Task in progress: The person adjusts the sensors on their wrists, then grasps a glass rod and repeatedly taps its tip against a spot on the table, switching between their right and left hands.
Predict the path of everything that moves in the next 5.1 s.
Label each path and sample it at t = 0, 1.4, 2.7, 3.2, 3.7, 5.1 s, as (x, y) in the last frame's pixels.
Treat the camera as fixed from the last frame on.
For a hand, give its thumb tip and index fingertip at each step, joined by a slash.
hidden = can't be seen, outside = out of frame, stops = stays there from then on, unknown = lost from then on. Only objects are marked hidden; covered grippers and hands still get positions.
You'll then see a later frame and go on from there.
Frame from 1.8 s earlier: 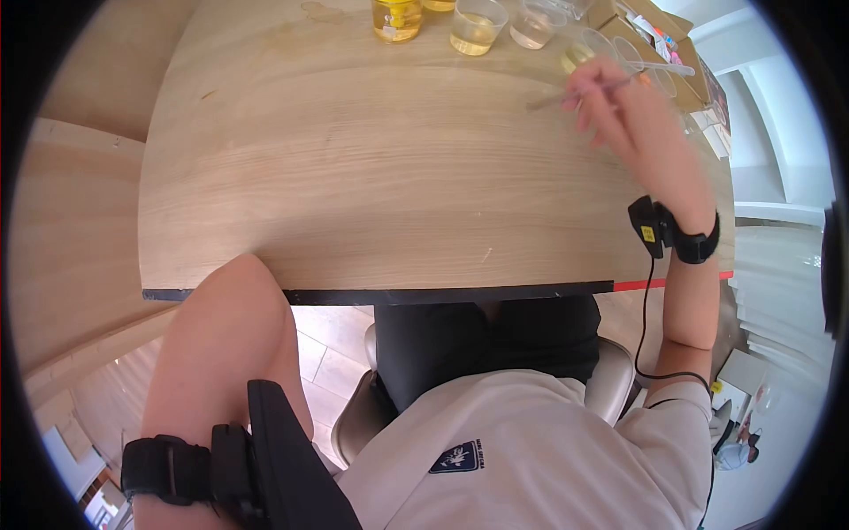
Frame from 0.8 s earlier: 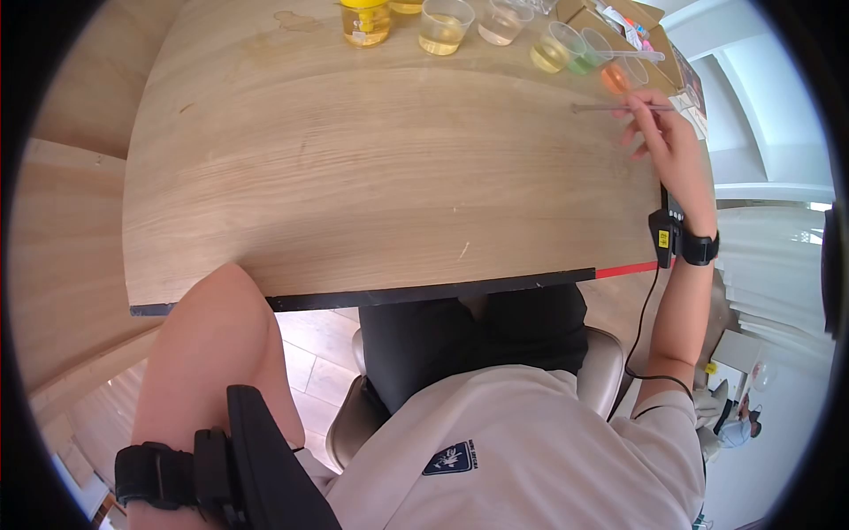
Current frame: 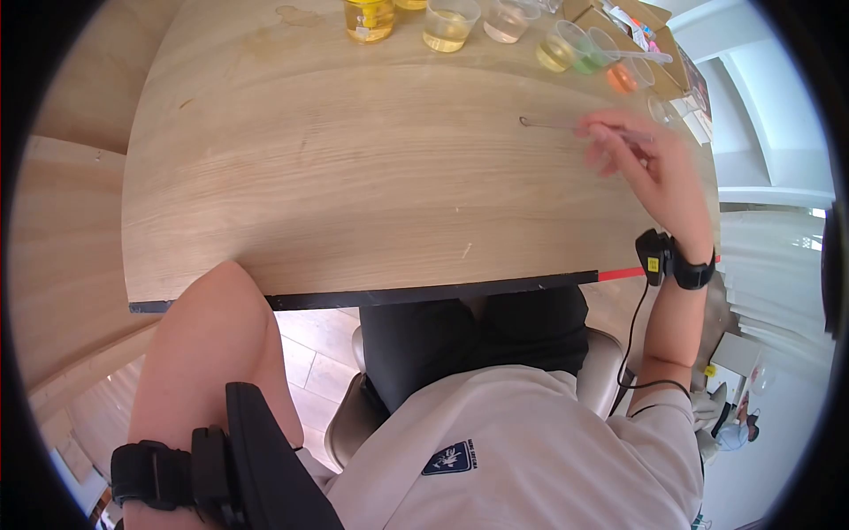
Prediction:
thin metal stirring rod: (588, 130) (659, 134) (664, 150) (656, 143) (561, 100) (552, 86)
right hand: (607, 131)/(591, 125) (665, 132)/(657, 127) (673, 147)/(664, 145) (658, 141)/(664, 141) (559, 99)/(568, 88) (549, 79)/(559, 76)

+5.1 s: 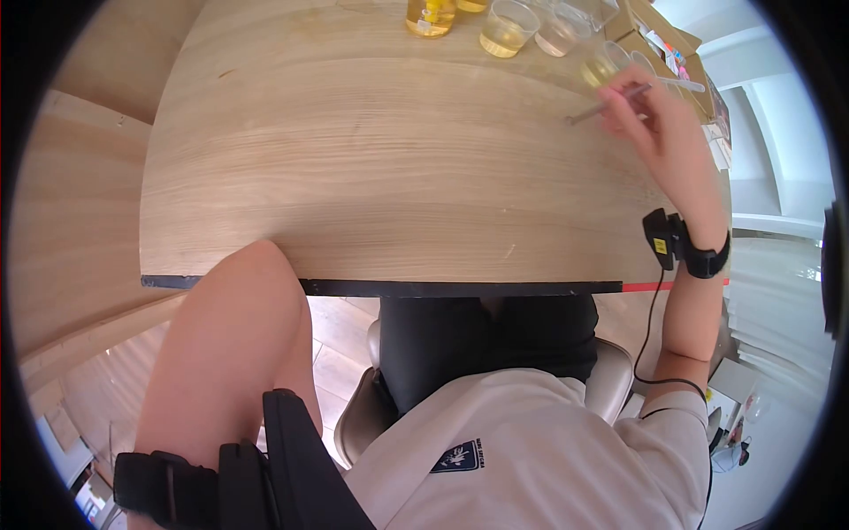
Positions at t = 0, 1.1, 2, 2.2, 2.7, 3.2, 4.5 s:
thin metal stirring rod: (608, 105) (680, 190) (676, 198) (667, 172) (659, 153) (664, 167) (674, 161)
right hand: (607, 98)/(613, 95) (689, 201)/(684, 184) (679, 214)/(677, 193) (673, 191)/(671, 170) (670, 170)/(664, 155) (673, 180)/(667, 163) (684, 168)/(679, 163)

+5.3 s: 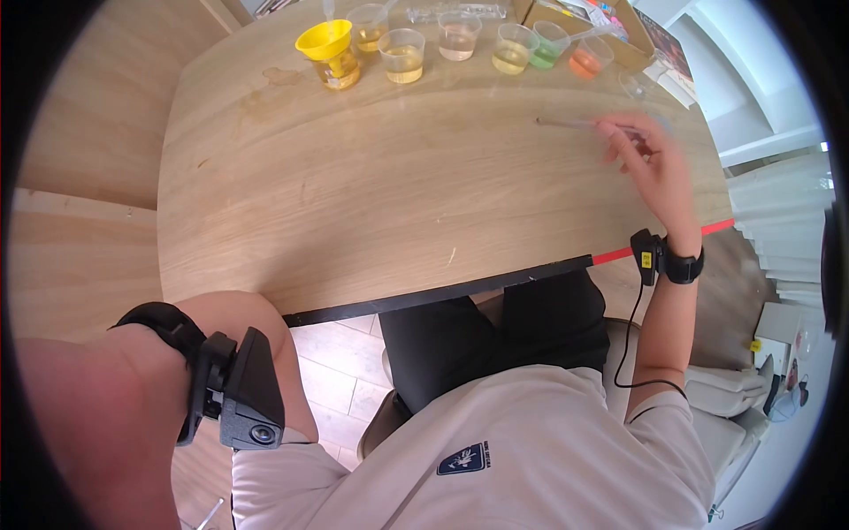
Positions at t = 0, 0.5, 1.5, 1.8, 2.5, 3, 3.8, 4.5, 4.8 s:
thin metal stirring rod: (588, 125) (601, 117) (613, 125) (605, 126) (610, 127) (551, 144) (580, 140) (612, 143) (551, 139)
right hand: (608, 131)/(602, 123) (616, 123)/(609, 115) (627, 130)/(621, 121) (622, 135)/(613, 126) (624, 139)/(616, 125) (577, 175)/(563, 149) (603, 166)/(593, 144) (630, 168)/(621, 146) (583, 175)/(561, 149)

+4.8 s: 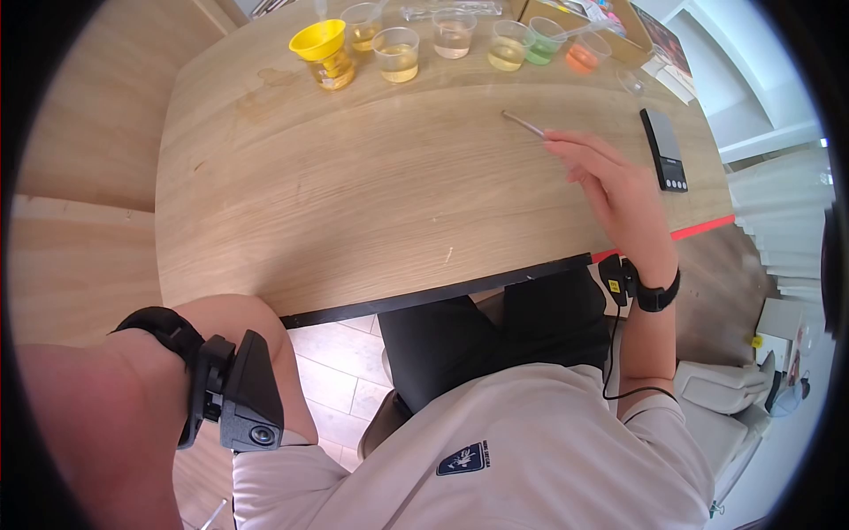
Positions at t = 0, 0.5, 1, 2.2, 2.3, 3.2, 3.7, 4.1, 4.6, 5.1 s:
thin metal stirring rod: (547, 136) (589, 139) (585, 139) (600, 135) (560, 140) (622, 145) (581, 161) (605, 136) (545, 151) (564, 170)
right hand: (581, 172)/(557, 146) (619, 174)/(600, 147) (608, 176)/(591, 150) (622, 169)/(610, 142) (595, 176)/(578, 148) (635, 168)/(629, 150) (598, 184)/(590, 166) (616, 154)/(612, 135) (566, 175)/(556, 160) (582, 190)/(572, 174)

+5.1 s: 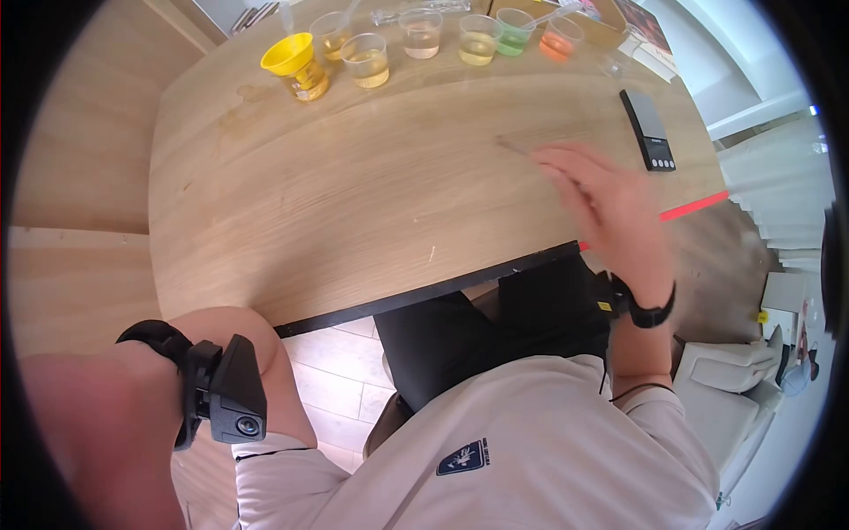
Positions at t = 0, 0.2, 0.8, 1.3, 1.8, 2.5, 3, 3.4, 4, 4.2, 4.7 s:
thin metal stirring rod: (537, 158) (547, 122) (525, 133) (549, 123) (555, 120) (595, 117) (611, 117) (614, 100) (570, 60) (575, 67) (578, 68)
right hand: (558, 177)/(546, 161) (560, 140)/(551, 127) (541, 143)/(530, 131) (565, 132)/(550, 118) (570, 127)/(560, 117) (607, 122)/(598, 112) (626, 120)/(619, 114) (622, 89)/(618, 92) (567, 55)/(564, 54) (573, 63)/(574, 67) (573, 61)/(591, 73)

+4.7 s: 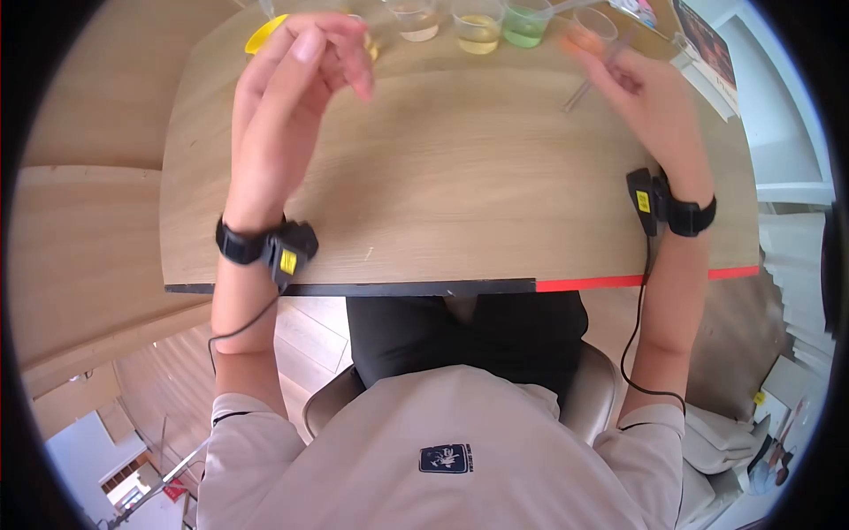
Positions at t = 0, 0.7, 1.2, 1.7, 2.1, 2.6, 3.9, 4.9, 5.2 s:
thin metal stirring rod: (596, 73) (567, 58) (457, 113) (517, 94) (561, 132) (356, 149) (382, 95) (366, 114) (380, 111)
left hand: (286, 39)/(348, 38) (243, 41)/(240, 72) (215, 47)/(216, 78) (221, 49)/(218, 84) (226, 53)/(223, 87) (221, 53)/(220, 85) (214, 60)/(217, 86) stops
right hand: (587, 63)/(614, 83) (565, 57)/(551, 54) (463, 127)/(452, 110) (511, 107)/(507, 95) (564, 144)/(552, 124) (369, 154)/(351, 140) (383, 107)/(370, 97) (400, 110)/(376, 109) (410, 118)/(388, 116)

